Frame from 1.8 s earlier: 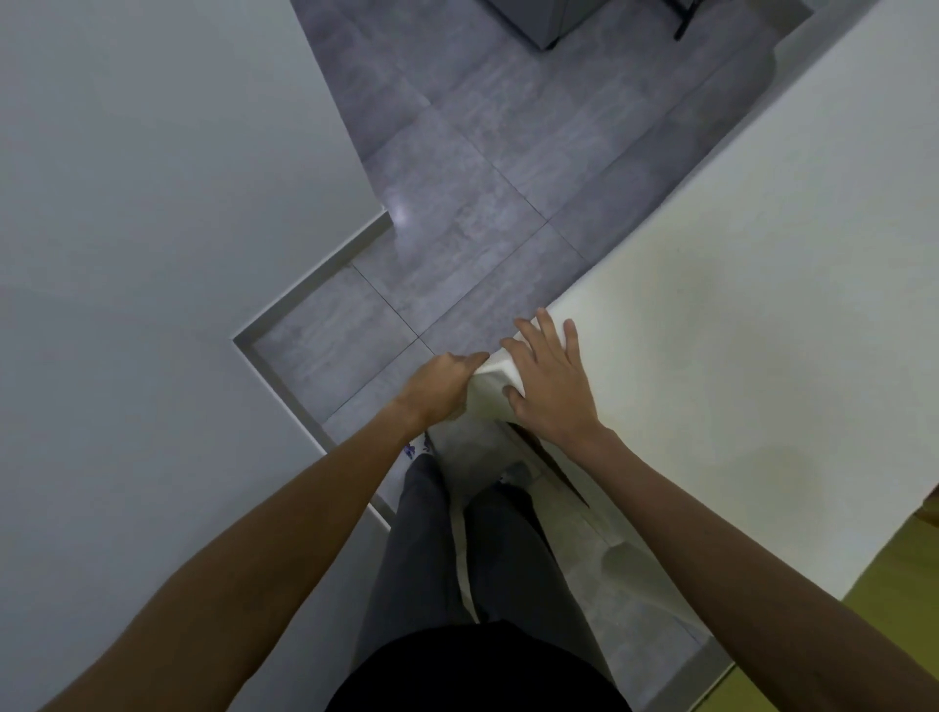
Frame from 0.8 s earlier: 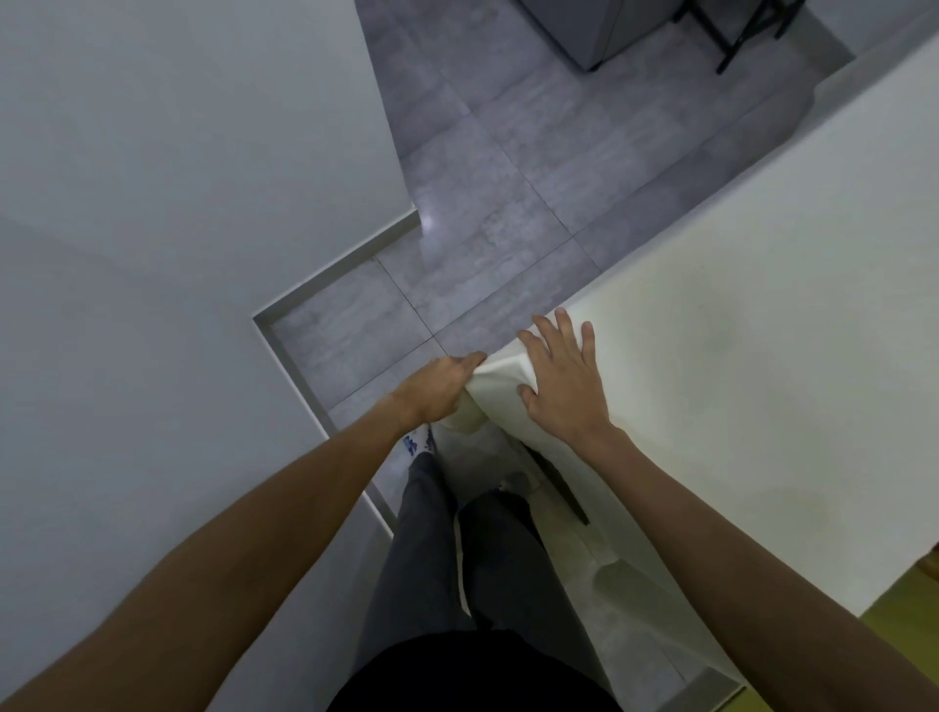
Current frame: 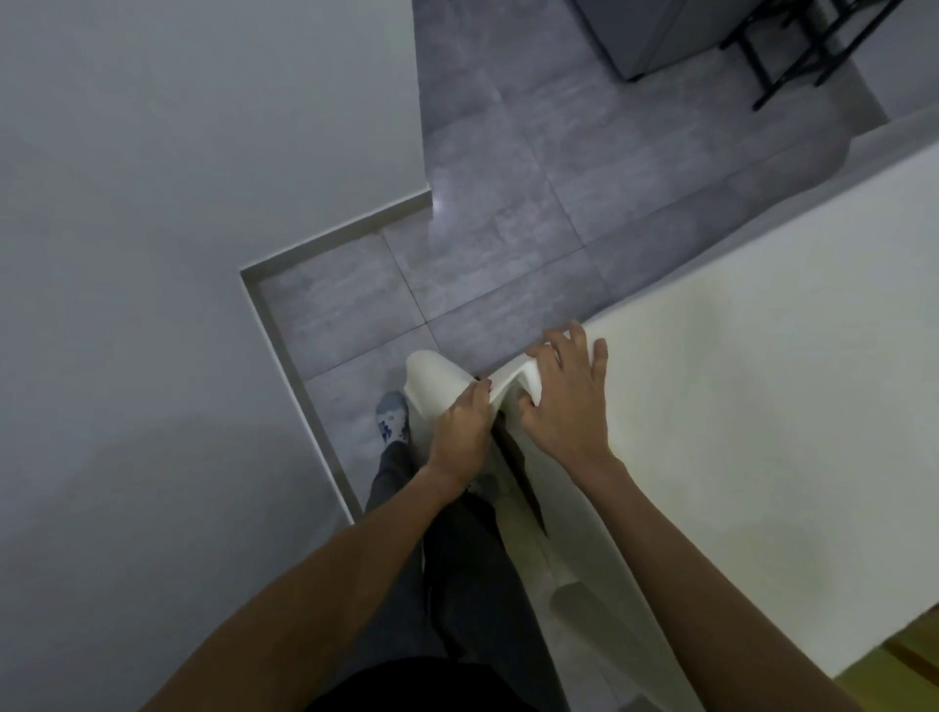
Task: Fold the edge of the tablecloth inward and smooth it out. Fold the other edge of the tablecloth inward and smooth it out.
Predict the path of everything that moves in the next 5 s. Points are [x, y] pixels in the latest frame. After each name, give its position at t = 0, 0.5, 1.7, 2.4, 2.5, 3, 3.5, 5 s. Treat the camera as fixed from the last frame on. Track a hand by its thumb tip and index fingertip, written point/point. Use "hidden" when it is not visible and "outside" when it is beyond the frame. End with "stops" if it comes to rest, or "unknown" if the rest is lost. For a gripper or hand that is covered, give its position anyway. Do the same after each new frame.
white tablecloth: [785, 404] [779, 401] [736, 372] [925, 351] outside outside outside outside
left hand: [490, 420]/[488, 387] [561, 412]/[532, 399] [508, 349]/[515, 360] [582, 343]/[586, 314] [580, 358]/[584, 327] [584, 372]/[623, 338] [681, 362]/[711, 326] [771, 295]/[810, 313]
right hand: [528, 395]/[533, 353] [516, 396]/[530, 350] [525, 382]/[550, 331] [526, 388]/[610, 371] [548, 376]/[610, 370] [541, 369]/[601, 365] [709, 395]/[753, 395] [748, 335]/[761, 393]

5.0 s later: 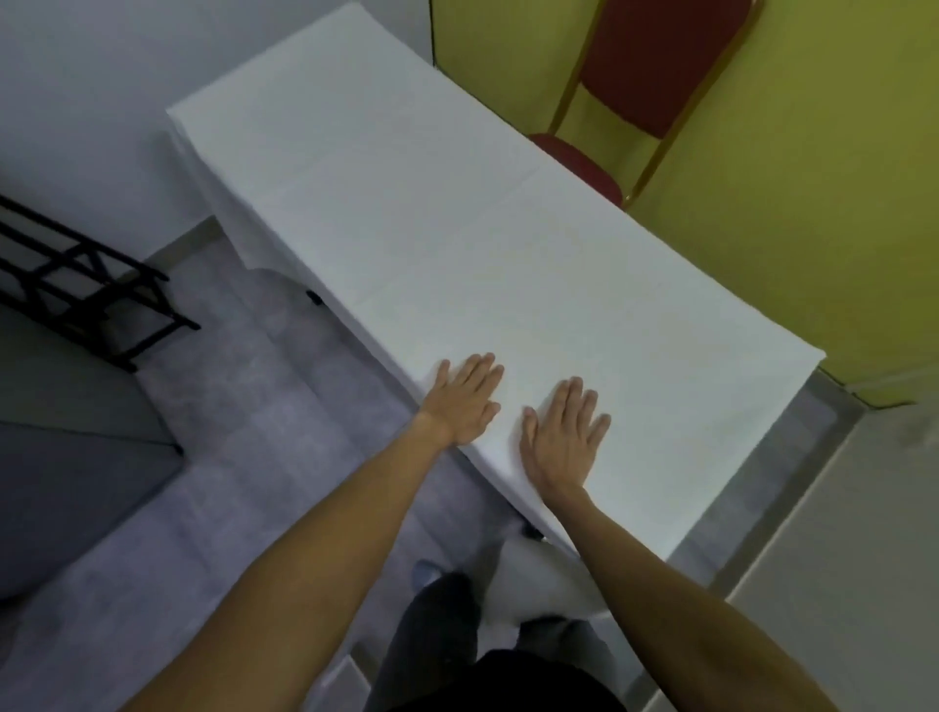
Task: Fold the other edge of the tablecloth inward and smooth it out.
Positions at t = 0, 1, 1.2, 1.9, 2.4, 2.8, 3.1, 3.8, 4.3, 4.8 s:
white tablecloth: [491, 264] [461, 243] [451, 236] [444, 220] [431, 207] [433, 216] [418, 200] [408, 194] [398, 188] [369, 178]
left hand: [495, 402]/[496, 365] [421, 335]/[444, 309] [384, 298]/[407, 268] [441, 277]/[473, 263] [400, 151]/[417, 129] [461, 190]/[487, 176] [445, 124]/[464, 106] [384, 151]/[404, 131] [279, 114]/[284, 94] [264, 181]/[279, 152]
right hand: [533, 413]/[569, 389] [440, 325]/[465, 318] [433, 328]/[468, 315] [443, 291]/[476, 288] [439, 275]/[477, 283] [456, 198]/[490, 201] [454, 201]/[488, 203] [418, 161]/[451, 160] [396, 153]/[433, 156] [317, 177]/[355, 169]

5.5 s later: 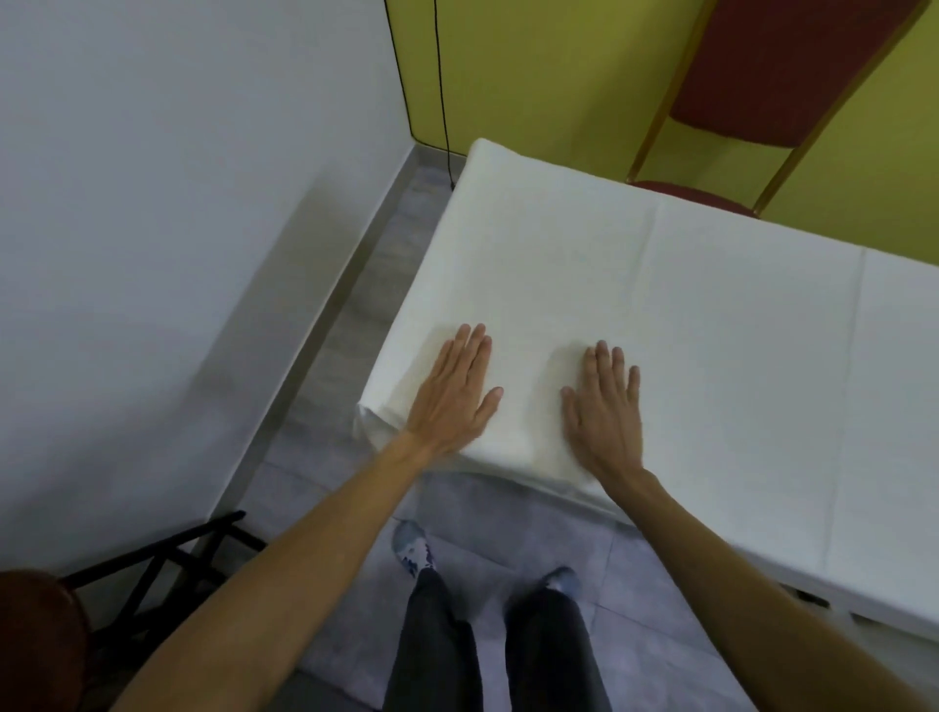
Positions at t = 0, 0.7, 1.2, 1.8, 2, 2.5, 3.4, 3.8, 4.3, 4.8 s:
white tablecloth: [697, 382] [620, 358] [582, 350] [560, 330] [555, 330] [561, 343] [556, 324] [560, 333] [562, 342] [552, 333]
left hand: [496, 390]/[482, 341] [384, 432]/[364, 362] [361, 412]/[363, 401] [347, 410]/[348, 409] [337, 401]/[339, 405] [354, 428]/[345, 416] [335, 411]/[332, 412] [318, 421]/[325, 415] [324, 449]/[328, 442] [348, 454]/[339, 441]
right hand: [573, 387]/[598, 353] [437, 390]/[473, 339] [374, 433]/[371, 378] [356, 409]/[377, 384] [357, 410]/[377, 385] [359, 409]/[371, 385] [369, 414]/[373, 384] [362, 415]/[366, 381] stops

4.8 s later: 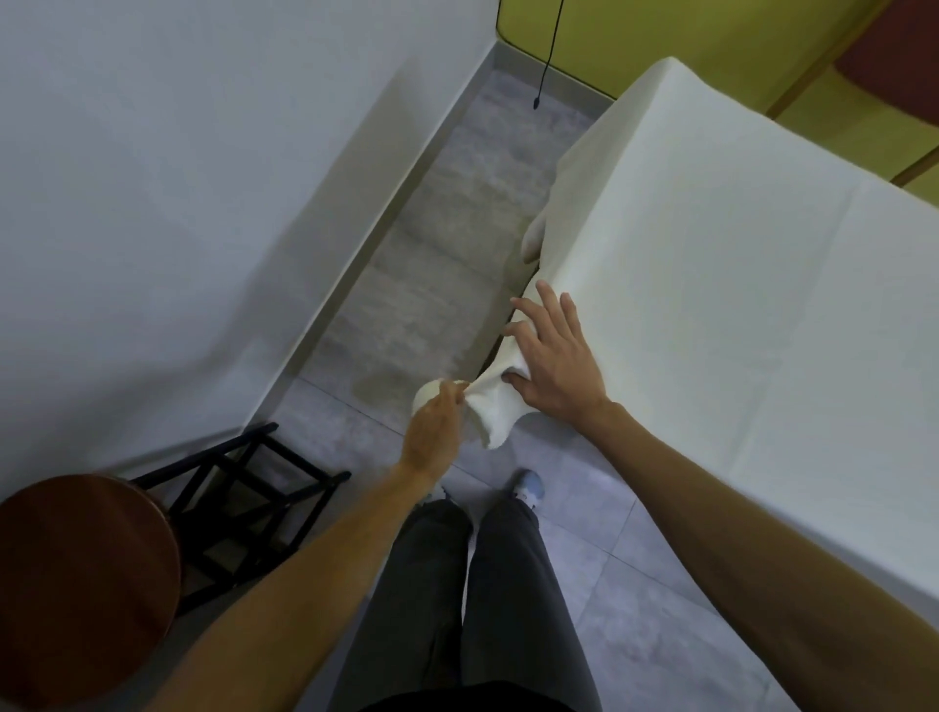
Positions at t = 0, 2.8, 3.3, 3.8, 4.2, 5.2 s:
white tablecloth: [763, 323] [657, 259] [699, 256] [839, 324] [887, 342] outside
right hand: [504, 368]/[512, 330] [497, 353]/[506, 342] [493, 360]/[510, 342] [599, 294]/[648, 278] [637, 316]/[661, 304] [693, 262]/[731, 289]

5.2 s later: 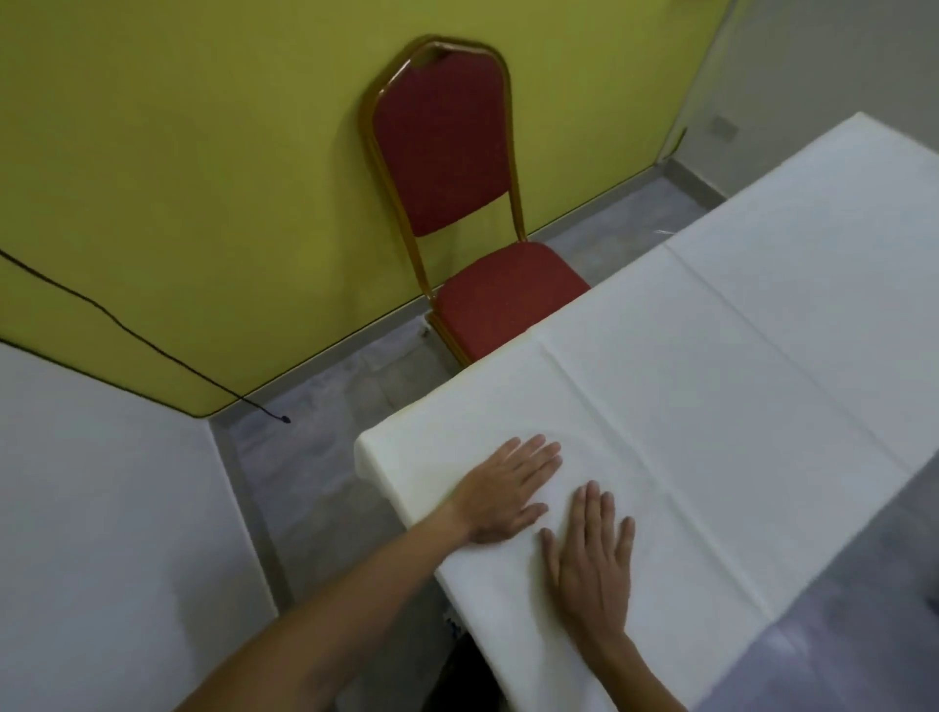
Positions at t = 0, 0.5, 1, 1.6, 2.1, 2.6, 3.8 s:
white tablecloth: [704, 404] [711, 392] [644, 445] [548, 428] [545, 414] [543, 420] [551, 465]
left hand: [546, 504]/[552, 457] [418, 423]/[394, 385] [444, 453]/[428, 411] [381, 426]/[387, 405] [347, 467]/[352, 464] [345, 482]/[331, 473] [351, 493]/[348, 488]
right hand: [550, 532]/[583, 498] [542, 526]/[592, 492] [499, 473]/[524, 431] [397, 422]/[406, 394] [343, 428]/[366, 413] [361, 462]/[371, 420] [365, 459]/[371, 416]

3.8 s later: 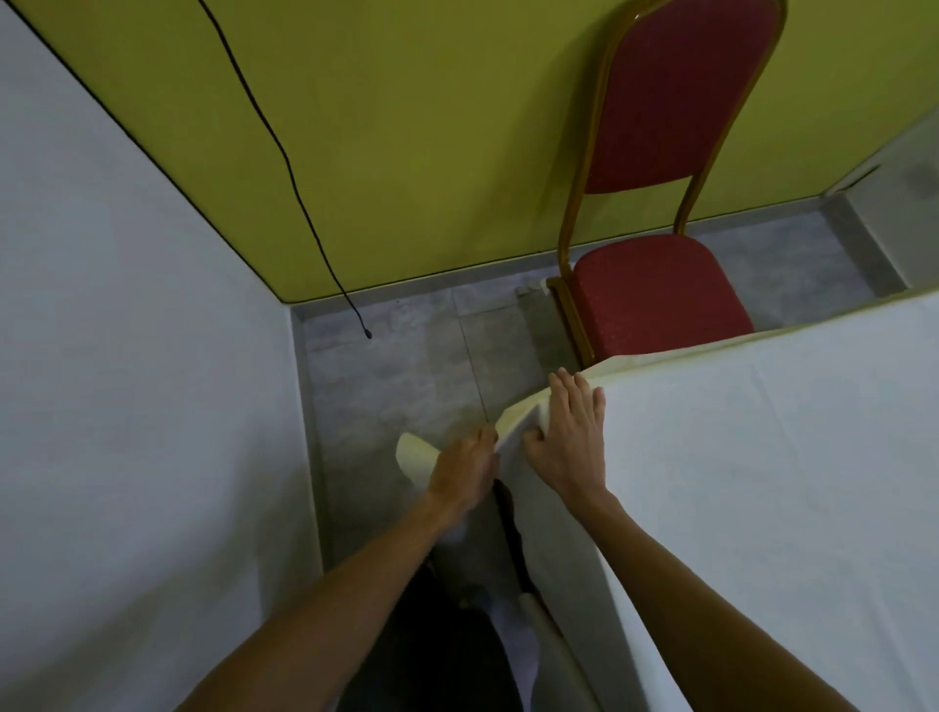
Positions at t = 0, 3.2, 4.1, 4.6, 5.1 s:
white tablecloth: [778, 514] [864, 505] outside outside outside
left hand: [499, 451]/[494, 443] [542, 402]/[517, 388] [664, 438]/[664, 383] [723, 429]/[748, 390] [842, 506]/[864, 478]
right hand: [533, 424]/[551, 380] [563, 398]/[591, 362] [855, 611]/[899, 644] [864, 650]/[918, 676] [869, 526]/[912, 541]

